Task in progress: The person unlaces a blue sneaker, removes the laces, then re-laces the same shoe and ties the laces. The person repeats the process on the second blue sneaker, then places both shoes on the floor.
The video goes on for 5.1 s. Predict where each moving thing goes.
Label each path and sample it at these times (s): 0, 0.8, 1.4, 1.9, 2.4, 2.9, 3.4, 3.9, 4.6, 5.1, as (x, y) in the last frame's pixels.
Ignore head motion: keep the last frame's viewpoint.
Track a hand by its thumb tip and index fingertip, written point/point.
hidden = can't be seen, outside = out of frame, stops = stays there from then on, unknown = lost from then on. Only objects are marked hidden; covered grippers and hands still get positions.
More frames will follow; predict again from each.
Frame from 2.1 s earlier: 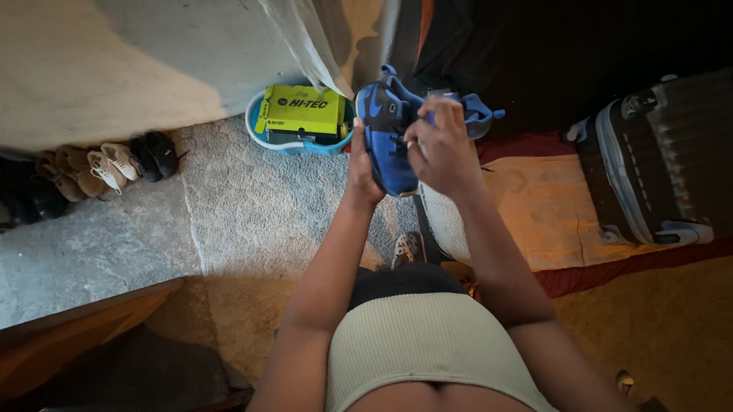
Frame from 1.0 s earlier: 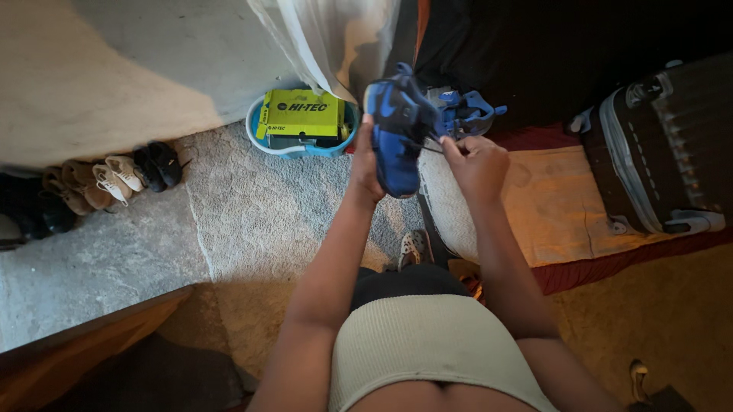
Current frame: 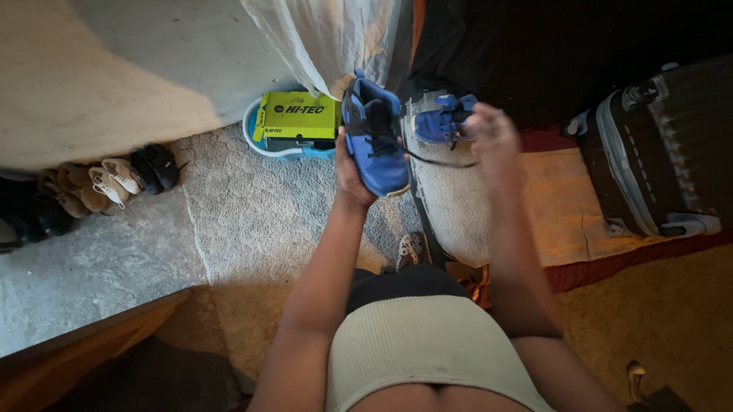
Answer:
blue sneaker: (374, 135) (405, 130) (429, 137) (456, 136) (455, 139) (457, 133) (459, 139) (467, 150) (458, 201) (459, 199)
black shoelace: (424, 158) (427, 132) (459, 147) (471, 145) (483, 141) (466, 136) (457, 132) (483, 152) (463, 196) (465, 195)
left hand: (337, 127)/(378, 116) (371, 117)/(390, 108) (403, 119)/(429, 113) (435, 120)/(459, 116) (452, 126)/(428, 122) (470, 133)/(415, 128) (475, 143)/(420, 132) (470, 146)/(435, 140) (463, 196)/(460, 191) (466, 192)/(460, 189)
right hand: (473, 128)/(479, 116) (434, 134)/(435, 125) (533, 93)/(538, 80) (477, 135)/(482, 130) (491, 138)/(492, 133) (480, 142)/(490, 135) (482, 150)/(483, 145) (490, 159)/(513, 153) (466, 198)/(479, 188) (471, 196)/(484, 179)

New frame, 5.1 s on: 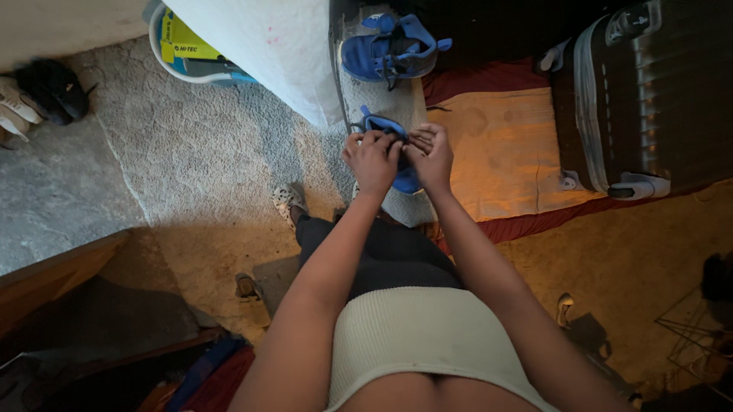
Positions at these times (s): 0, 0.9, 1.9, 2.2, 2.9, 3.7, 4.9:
black shoelace: (399, 147) (399, 146) (374, 123) (389, 134) (399, 137) (400, 139) (423, 120)
left hand: (399, 144)/(393, 139) (397, 145)/(391, 141) (333, 92)/(342, 91) (347, 95)/(352, 97) (389, 126)/(388, 125) (393, 130)/(391, 126) (377, 127)/(357, 107)
right hand: (407, 148)/(423, 127) (411, 139)/(409, 131) (405, 135)/(403, 118) (415, 131)/(419, 121) (407, 132)/(408, 121) (409, 126)/(401, 124) (487, 93)/(487, 89)

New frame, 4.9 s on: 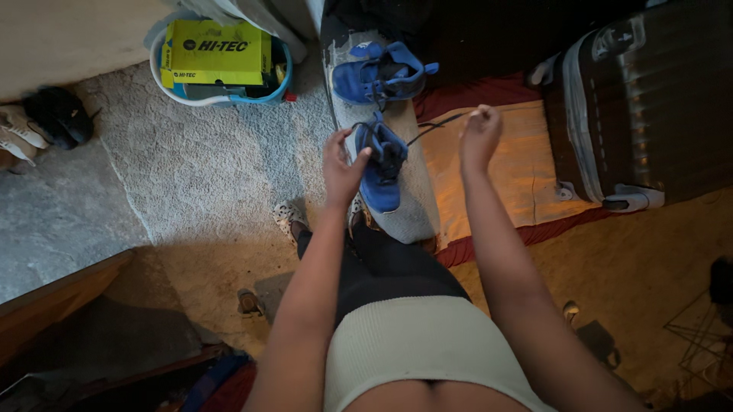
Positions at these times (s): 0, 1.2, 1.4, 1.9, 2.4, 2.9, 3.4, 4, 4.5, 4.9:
blue sneaker: (380, 164) (367, 155) (334, 148) (263, 152) (179, 175) (124, 158) (166, 116) (167, 114) (162, 111) (164, 118)
black shoelace: (415, 140) (361, 143) (332, 145) (228, 164) (184, 148) (104, 153) (135, 150) (120, 143) (161, 154) (137, 145)
left hand: (367, 149)/(348, 131) (336, 153)/(343, 152) (309, 146)/(317, 148) (231, 158)/(241, 157) (147, 178)/(151, 175) (81, 166)/(96, 159) (118, 108)/(132, 102) (134, 111)/(146, 106) (124, 108)/(137, 106) (127, 114)/(139, 111)
right hand: (476, 114)/(476, 110) (371, 104)/(372, 105) (343, 145)/(340, 123) (257, 160)/(231, 130) (221, 115)/(213, 106) (128, 132)/(124, 118) (152, 158)/(166, 141) (138, 144)/(110, 133) (193, 184)/(176, 181) (146, 136)/(146, 133)

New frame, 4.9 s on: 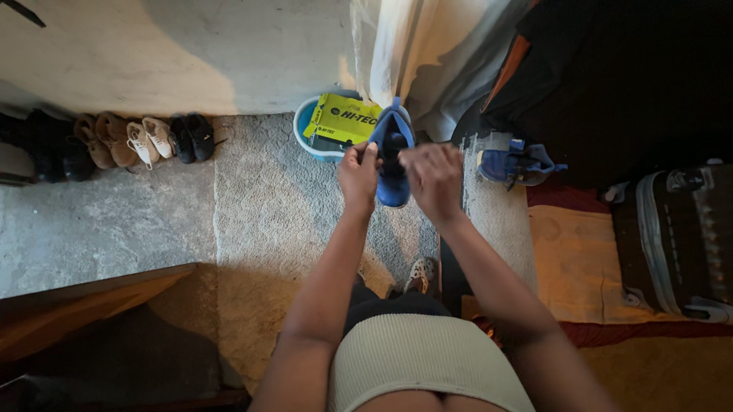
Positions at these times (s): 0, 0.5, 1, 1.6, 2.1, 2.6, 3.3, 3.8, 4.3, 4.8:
blue sneaker: (392, 153) (400, 158) (397, 158) (398, 161) (407, 153) (386, 155) (237, 184) (271, 170) (378, 197) (484, 246)
black shoelace: (394, 165) (396, 166) (392, 165) (399, 165) (405, 165) (388, 166) (244, 189) (278, 173) (382, 202) (489, 251)
wooden door: (89, 307) (89, 307) (89, 307) (89, 307) (89, 307) (89, 307) (3, 319) (44, 379) (153, 370) (153, 370)
left hand: (372, 145)/(373, 145) (384, 148)/(386, 147) (382, 148)/(384, 147) (386, 151)/(385, 150) (385, 139)/(387, 137) (258, 127)/(249, 127) outside outside unknown
right hand: (406, 160)/(405, 158) (402, 149)/(407, 148) (399, 147)/(400, 145) (397, 149)/(398, 146) (388, 182)/(431, 150) (378, 180)/(401, 147) (239, 206)/(243, 181) (270, 189)/(277, 169) (390, 218)/(385, 195) (497, 276)/(497, 248)

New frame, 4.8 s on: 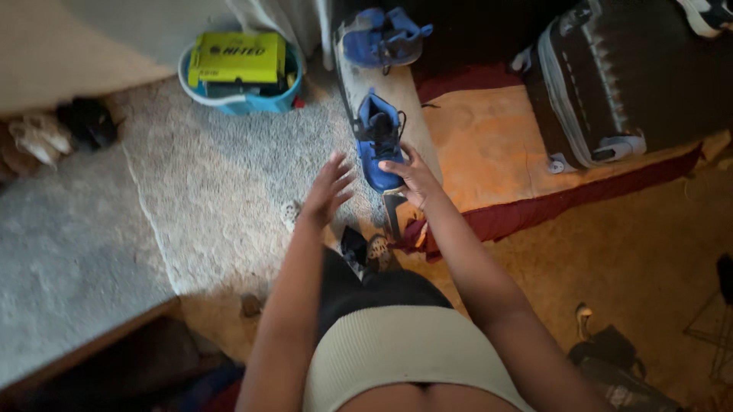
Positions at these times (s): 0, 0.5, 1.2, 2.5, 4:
blue sneaker: (379, 142) (326, 166) (324, 82) (406, 33) (406, 33)
blue sneaker: (383, 44) (383, 44) (383, 44) (411, 107) (413, 83)
black shoelace: (385, 147) (325, 168) (327, 92) (402, 43) (402, 43)
black shoelace: (429, 105) (429, 105) (429, 105) (429, 105) (309, 105)
left hand: (331, 165)/(340, 162) (346, 174)/(316, 167) (338, 104)/(306, 88) (399, 110)/(375, 107) (153, 24)/(172, 22)
right hand: (384, 166)/(392, 142) (350, 200)/(354, 169) (419, 71)/(433, 25) (415, 136)/(441, 110) (413, 128)/(418, 133)

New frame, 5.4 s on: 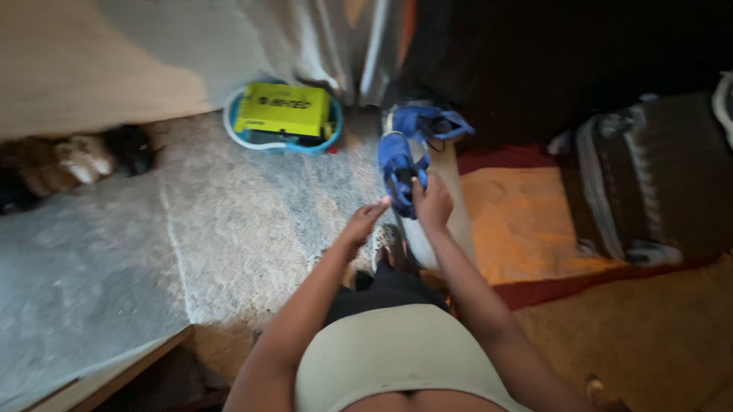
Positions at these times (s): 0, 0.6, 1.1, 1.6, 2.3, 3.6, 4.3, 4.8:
blue sneaker: (402, 172) (322, 149) (304, 168) (304, 163) (322, 136) (338, 144) (367, 145) (360, 144)
black shoelace: hidden hidden (333, 196) (320, 238) (282, 200) hidden hidden hidden
left hand: (381, 200)/(375, 206) (287, 157)/(304, 153) (271, 157)/(308, 157) (294, 157)/(309, 143) (333, 166)/(298, 130) (315, 153)/(311, 125) (370, 171)/(351, 145) (349, 158)/(343, 140)
right hand: (416, 179)/(425, 173) (356, 169)/(354, 156) (343, 158)/(342, 154) (355, 164)/(352, 140) (321, 152)/(329, 143) (332, 149)/(360, 114) (364, 142)/(371, 129) (363, 161)/(361, 129)

